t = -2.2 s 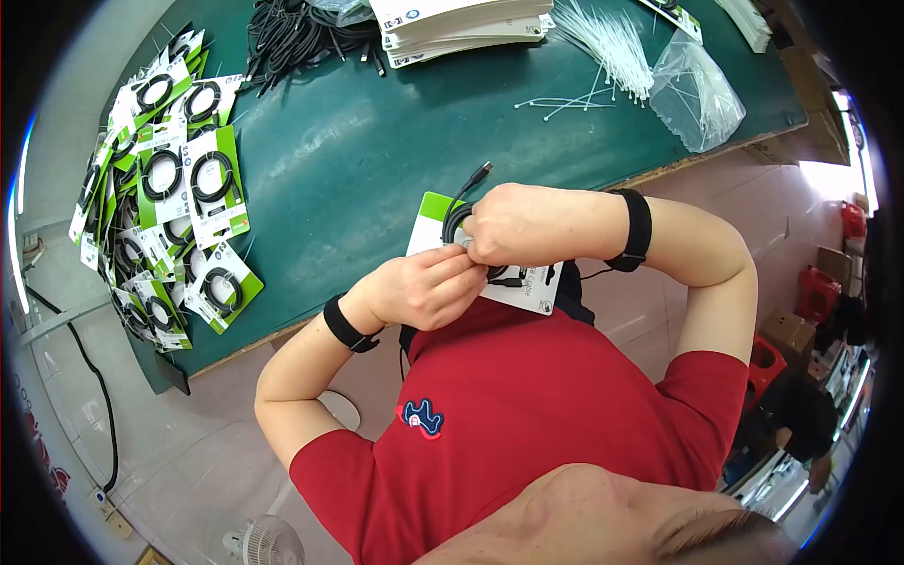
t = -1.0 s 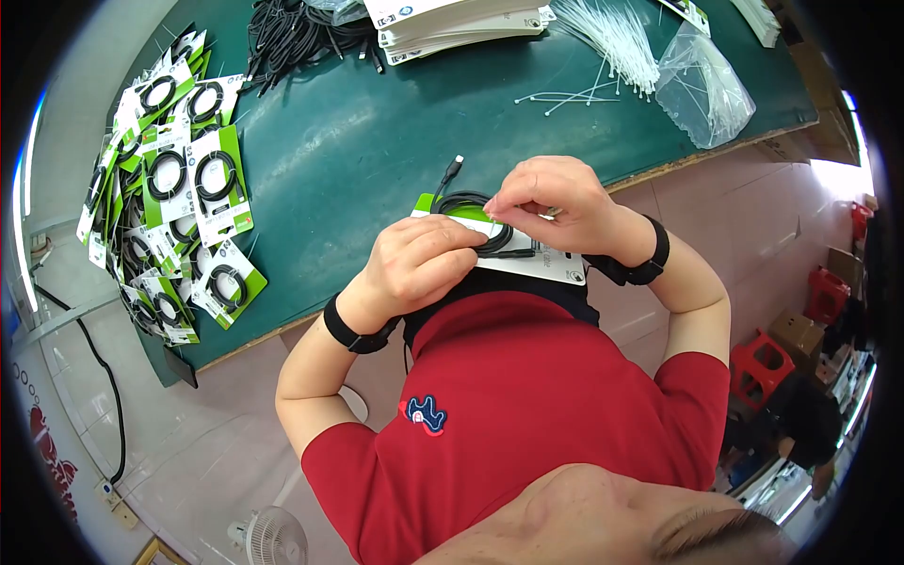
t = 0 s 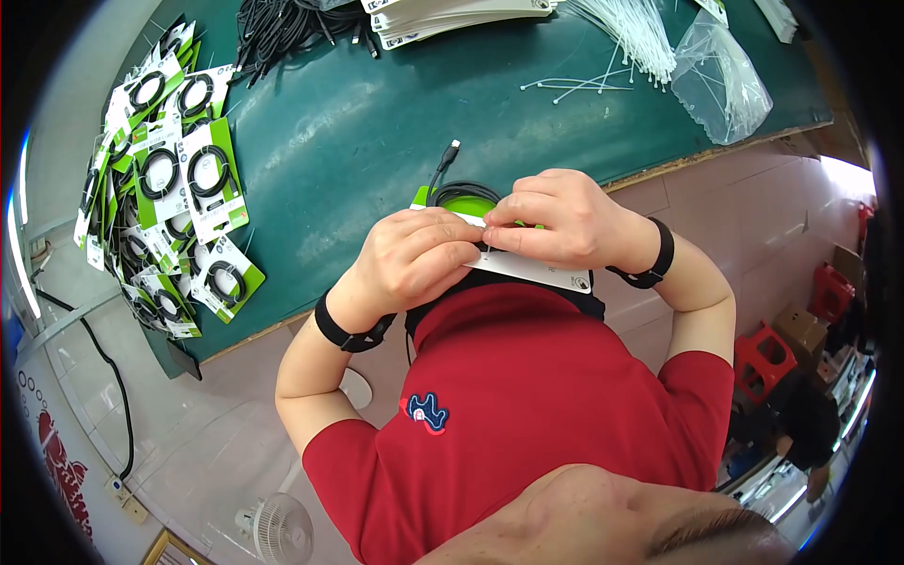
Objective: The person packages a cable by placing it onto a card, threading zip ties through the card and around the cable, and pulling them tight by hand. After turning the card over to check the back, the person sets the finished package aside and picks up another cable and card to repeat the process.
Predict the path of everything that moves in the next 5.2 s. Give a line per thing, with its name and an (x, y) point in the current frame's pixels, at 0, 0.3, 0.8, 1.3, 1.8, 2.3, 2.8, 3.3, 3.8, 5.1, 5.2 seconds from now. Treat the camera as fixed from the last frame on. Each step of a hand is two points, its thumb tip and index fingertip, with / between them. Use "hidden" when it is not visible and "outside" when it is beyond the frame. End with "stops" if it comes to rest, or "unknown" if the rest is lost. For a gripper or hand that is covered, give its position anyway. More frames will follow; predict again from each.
green and white packaging card: (500, 243) (498, 246) (487, 232) (485, 195) (510, 187) (511, 193) (518, 196) (518, 218) (491, 204) (485, 202) (483, 203)
coiled black USB cable: (469, 209) (469, 206) (467, 202) (440, 146) (464, 174) (468, 178) (475, 179) (480, 209) (478, 206) (473, 194) (474, 195)
white zip tie: (487, 244) (482, 244) (481, 260) (495, 198) (496, 228) (484, 203) (493, 220) (501, 241) (499, 239) (485, 233) (485, 234)
left hand: (466, 256)/(470, 247) (467, 253)/(470, 243) (471, 246)/(474, 238) (479, 199)/(478, 191) (472, 203)/(466, 201) (476, 218)/(468, 210) (473, 217)/(467, 212) (485, 265)/(496, 260) (495, 266)/(497, 253) (474, 243)/(475, 229) (473, 244)/(470, 232)
right hand: (514, 244)/(497, 236) (517, 249)/(501, 239) (517, 258)/(502, 244) (519, 231)/(507, 214) (506, 244)/(498, 234) (497, 231)/(483, 224) (513, 254)/(502, 248) (559, 239)/(550, 225) (530, 240)/(516, 230) (498, 242)/(492, 227) (499, 241)/(492, 227)

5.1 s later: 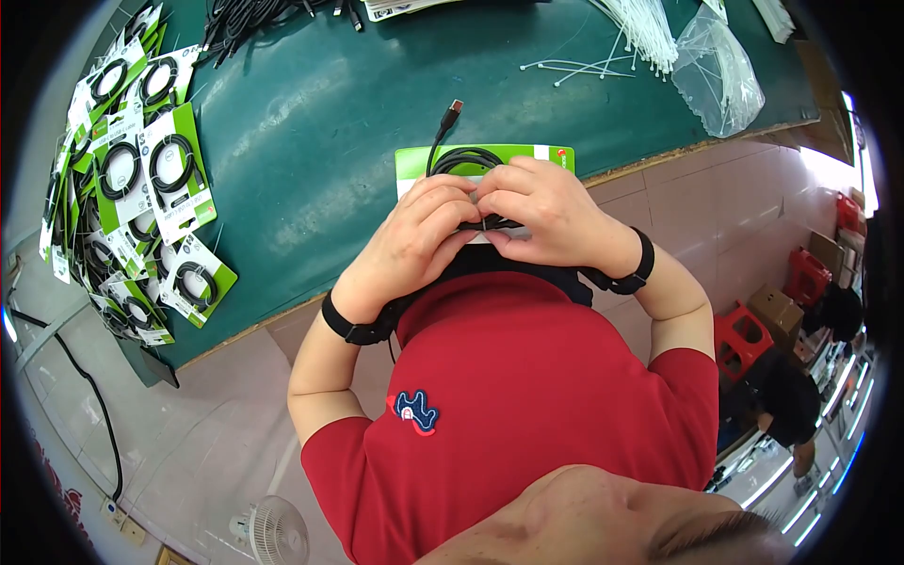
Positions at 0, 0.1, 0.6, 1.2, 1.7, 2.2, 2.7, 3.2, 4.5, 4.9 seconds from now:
green and white packaging card: (483, 189) (482, 191) (480, 192) (482, 198) (480, 196) (484, 215) (483, 196) (473, 181) (484, 176) (483, 172)
coiled black USB cable: (470, 181) (472, 182) (473, 186) (482, 192) (480, 193) (484, 207) (483, 191) (472, 187) stops
white zip tie: (483, 223) (483, 225) (483, 226) (486, 224) (486, 226) (498, 239) (499, 246) (502, 242) (489, 226) (488, 221)
white zip tie: hidden hidden hidden hidden hidden hidden hidden hidden (485, 72) (455, 90)
left hand: (471, 234)/(474, 220) (469, 235)/(468, 223) (462, 239)/(455, 228) (451, 185)/(467, 151) (454, 182)/(466, 158) (454, 186)/(457, 160) (450, 184)/(467, 151) (426, 197)/(448, 173) (420, 213)/(445, 186) (423, 209)/(443, 186)
right hand: (496, 233)/(492, 217) (497, 232)/(492, 217) (499, 232)/(496, 219) (507, 186)/(501, 155) (502, 169)/(501, 149) (501, 181)/(499, 165) (503, 168)/(500, 149) (505, 180)/(505, 164) (490, 62)/(483, 62) (455, 84)/(454, 85)

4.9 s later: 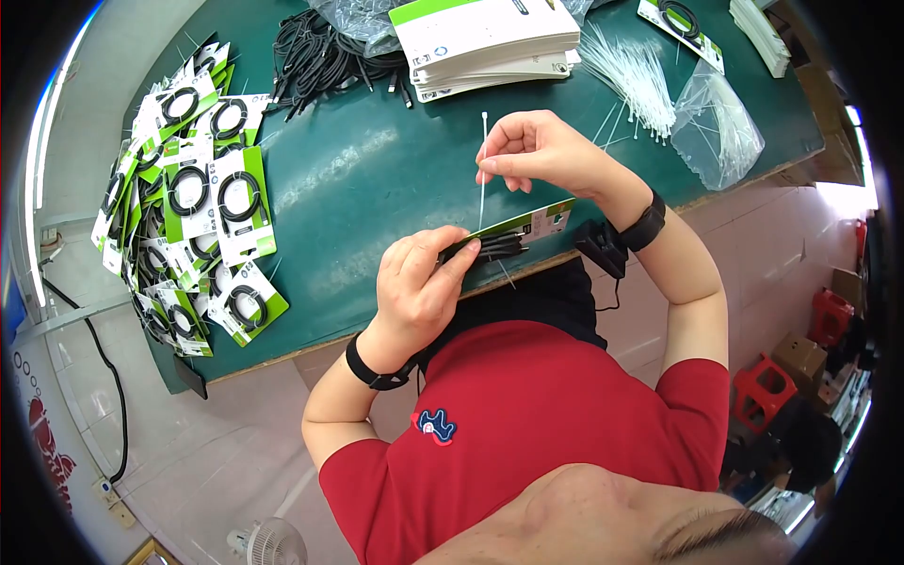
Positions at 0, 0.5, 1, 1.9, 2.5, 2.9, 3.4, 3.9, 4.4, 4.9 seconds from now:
green and white packaging card: (503, 234) (506, 235) (508, 239) (511, 239) (509, 246) (484, 252) (507, 235) (490, 226) (492, 263) (513, 310)
coiled black USB cable: (492, 247) (495, 250) (496, 256) (499, 256) (504, 261) (480, 265) (496, 259) (486, 249) (487, 266) (501, 304)
white zip tie: (506, 273) (506, 274) (508, 277) (509, 278) (508, 283) (505, 284) (502, 285) (500, 286) (491, 287) (508, 328)
white zip tie: (483, 169) (478, 182) (478, 190) (478, 227) (481, 243) (479, 253) (503, 258) (498, 254) (495, 242) (496, 264)
left hand: (456, 262)/(472, 245) (460, 267)/(475, 252) (459, 271)/(476, 257) (460, 273)/(478, 258) (460, 278)/(481, 259) (460, 270)/(481, 252) (461, 263)/(479, 245) (460, 249)/(473, 234) (473, 253)/(481, 241) (483, 285)/(484, 270)
right hand: (483, 165)/(483, 165) (479, 184)/(480, 187) (477, 188)/(479, 191) (477, 226)/(481, 230) (490, 233)/(495, 237) (502, 269)/(494, 260) (515, 285)/(513, 286) (506, 268)/(508, 265) (503, 255)/(509, 249) (503, 273)/(505, 270)

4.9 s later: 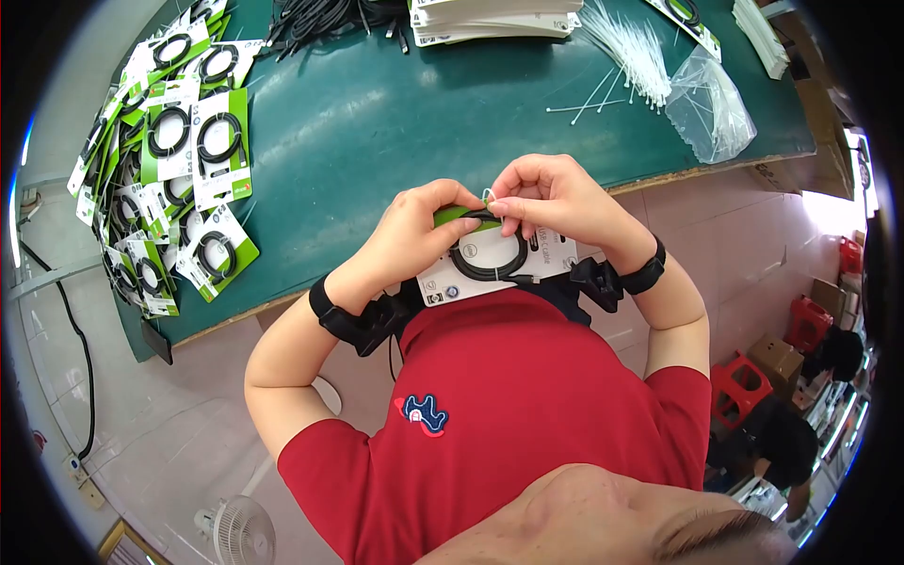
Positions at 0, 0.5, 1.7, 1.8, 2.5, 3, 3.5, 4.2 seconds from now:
green and white packaging card: (501, 254) (498, 283) (497, 288) (497, 288) (523, 224) (535, 212) (538, 216) (538, 200)
coiled black USB cable: (489, 247) (494, 279) (494, 286) (493, 286) (500, 236) (509, 224) (513, 226) (505, 213)
white zip tie: (496, 274) (502, 303) (502, 310) (502, 310) (515, 273) (524, 261) (530, 265) (527, 253)
white zip tie: (487, 198) (491, 237) (491, 249) (490, 251) (478, 194) (483, 179) (479, 192) (470, 174)
left hand: (471, 225)/(472, 210) (480, 256)/(480, 244) (479, 262)/(480, 247) (479, 264)/(480, 248) (466, 213)/(468, 191) (474, 201)/(473, 168) (477, 206)/(475, 168) (467, 195)/(459, 153)
right hand: (495, 206)/(496, 206) (497, 250)/(501, 243) (499, 263)/(506, 254) (498, 266)/(503, 259) (544, 192)/(513, 180) (566, 159)/(509, 154) (575, 160)/(511, 156) (533, 198)/(506, 146)

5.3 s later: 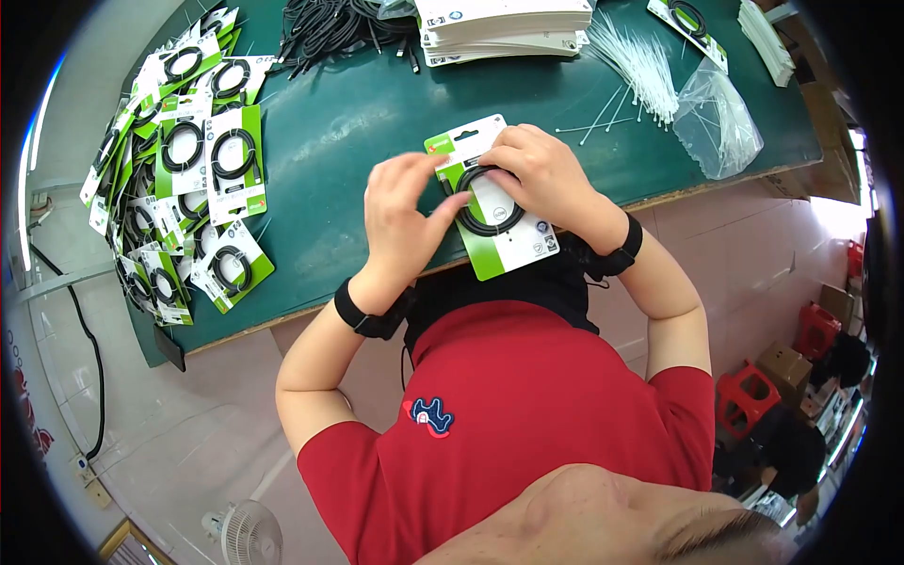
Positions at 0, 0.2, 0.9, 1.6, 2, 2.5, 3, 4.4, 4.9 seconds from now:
green and white packaging card: (492, 201) (490, 203) (490, 202) (492, 201) (492, 201) (481, 168) (458, 187) (510, 311) (519, 329)
coiled black USB cable: (489, 199) (487, 203) (492, 209) (493, 208) (493, 208) (480, 188) (466, 216) hidden hidden
white zip tie: hidden hidden hidden hidden hidden (549, 160) (516, 196) (578, 247) (589, 284)
white zip tie: hidden hidden hidden hidden hidden (443, 201) (428, 229) (457, 268) (477, 294)
white zip tie: hidden hidden hidden hidden hidden hidden (588, 128) (589, 135) (543, 191)
left hand: (454, 190)/(436, 151) (469, 199)/(460, 181) (486, 243)/(479, 221) (485, 247)/(473, 228) (486, 247)/(471, 229) (453, 217)/(429, 184) (470, 247)/(472, 216) (494, 285)/(503, 261) (508, 303)/(522, 282)
right hand: (492, 176)/(487, 161) (495, 176)/(491, 163) (520, 233)/(509, 212) (524, 238)/(521, 221) (524, 235)/(524, 221) (517, 236)/(510, 220) (596, 125)/(591, 114) (595, 127)/(585, 125) (540, 190)/(547, 196)

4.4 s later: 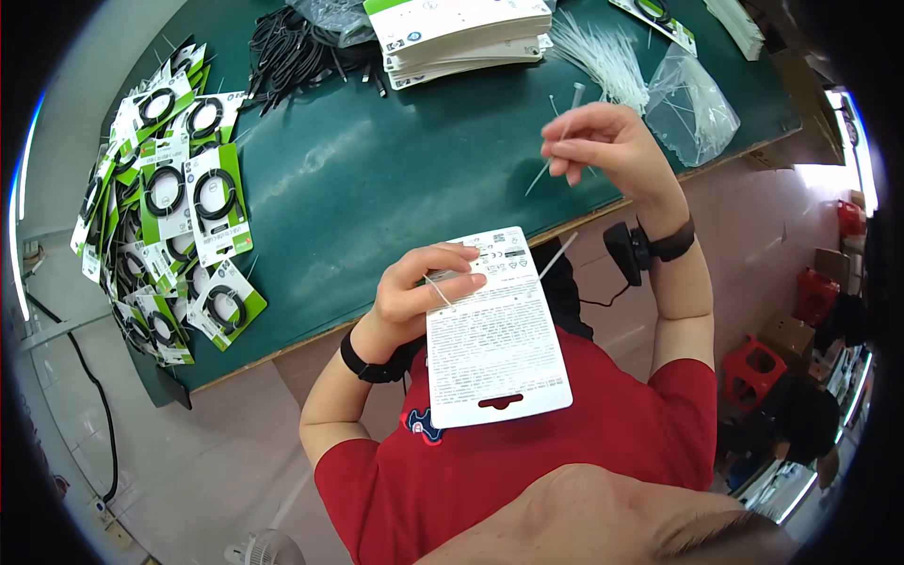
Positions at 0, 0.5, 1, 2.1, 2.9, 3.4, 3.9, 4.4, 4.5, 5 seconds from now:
green and white packaging card: (496, 328) (507, 343) (511, 341) (511, 335) (509, 330) (511, 331) (512, 330) (514, 331) (514, 329) (457, 210)
white zip tie: (557, 257) (572, 292) (575, 292) (583, 295) (583, 298) (582, 299) (582, 297) (585, 292) (585, 293) (533, 150)
white zip tie: (439, 291) (462, 315) (462, 315) (467, 323) hidden hidden hidden hidden hidden (426, 180)
white zip tie: (557, 144) (515, 207) (516, 210) (508, 212) (503, 209) (500, 211) (501, 215) (496, 217) (497, 218) (484, 174)
left hand: (478, 303)/(483, 279) (493, 319)/(504, 298) (493, 319)/(503, 296) (491, 315)/(504, 298) (496, 315)/(507, 295) (503, 322)/(507, 301) (503, 322)/(510, 304) (500, 313)/(509, 296) (498, 307)/(509, 290) (467, 257)/(466, 230)
right hand: (562, 136)/(552, 135) (512, 206)/(520, 212) (510, 212)/(521, 213) (505, 207)/(517, 209) (496, 216)/(508, 215) (495, 225)/(505, 222) (497, 224)/(508, 220) (495, 235)/(505, 230) (497, 237)/(507, 232) (485, 221)/(483, 210)

